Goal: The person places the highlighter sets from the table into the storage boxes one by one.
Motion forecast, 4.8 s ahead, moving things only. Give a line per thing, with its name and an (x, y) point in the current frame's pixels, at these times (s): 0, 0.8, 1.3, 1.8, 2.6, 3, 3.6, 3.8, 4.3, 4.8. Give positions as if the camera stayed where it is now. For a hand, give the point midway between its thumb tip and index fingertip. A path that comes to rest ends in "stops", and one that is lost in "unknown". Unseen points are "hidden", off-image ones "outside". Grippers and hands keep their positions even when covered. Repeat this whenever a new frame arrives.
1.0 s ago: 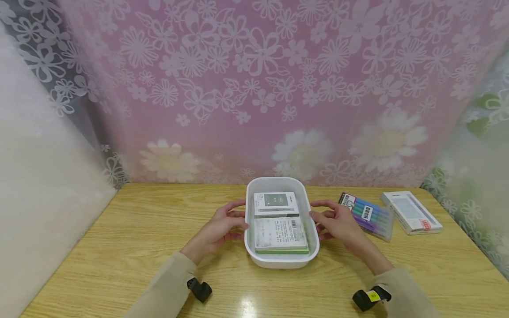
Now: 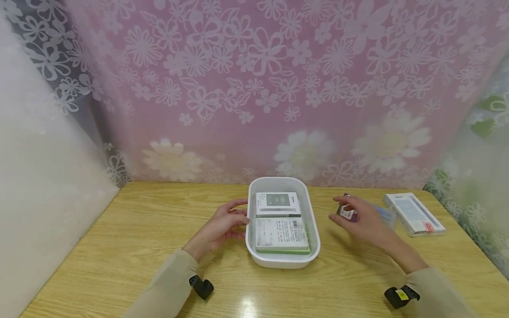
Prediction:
clear pack of colored highlighters: (370, 215) (366, 217) (365, 218) (364, 220) (358, 214) (352, 210) (343, 204) (337, 202) (319, 196) (305, 196)
right hand: (335, 207) (355, 218) (357, 218) (357, 220) (353, 216) (348, 214) (339, 208) (333, 206) (318, 200) (304, 201)

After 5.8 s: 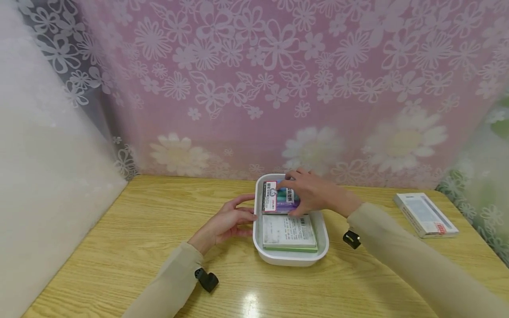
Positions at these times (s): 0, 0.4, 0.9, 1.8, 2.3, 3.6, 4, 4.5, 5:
right hand: (286, 202) (285, 202) (286, 205) (287, 209) (289, 219) (380, 200) (393, 200) (409, 203) (417, 208)

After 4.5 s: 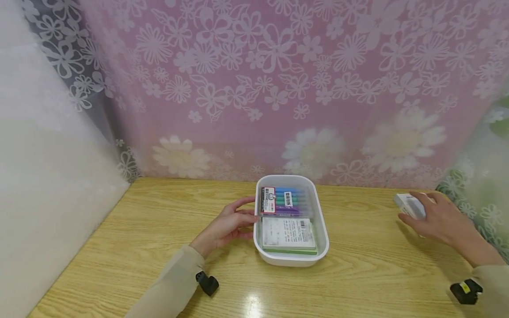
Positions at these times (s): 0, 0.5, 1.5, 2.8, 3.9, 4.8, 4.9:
white highlighter box with window: (422, 213) (423, 214) (422, 215) (420, 213) (401, 211) (382, 212) (380, 212)
right hand: (409, 203) (417, 208) (419, 210) (419, 210) (402, 212) (385, 216) (383, 216)

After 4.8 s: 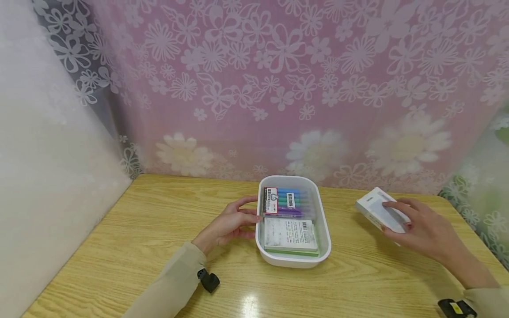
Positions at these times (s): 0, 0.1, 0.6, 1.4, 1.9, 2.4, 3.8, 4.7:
white highlighter box with window: (387, 215) (385, 215) (374, 215) (358, 219) (347, 220) (335, 222) (297, 230) (292, 233)
right hand: (388, 219) (386, 219) (377, 220) (362, 224) (352, 226) (340, 229) (303, 236) (298, 238)

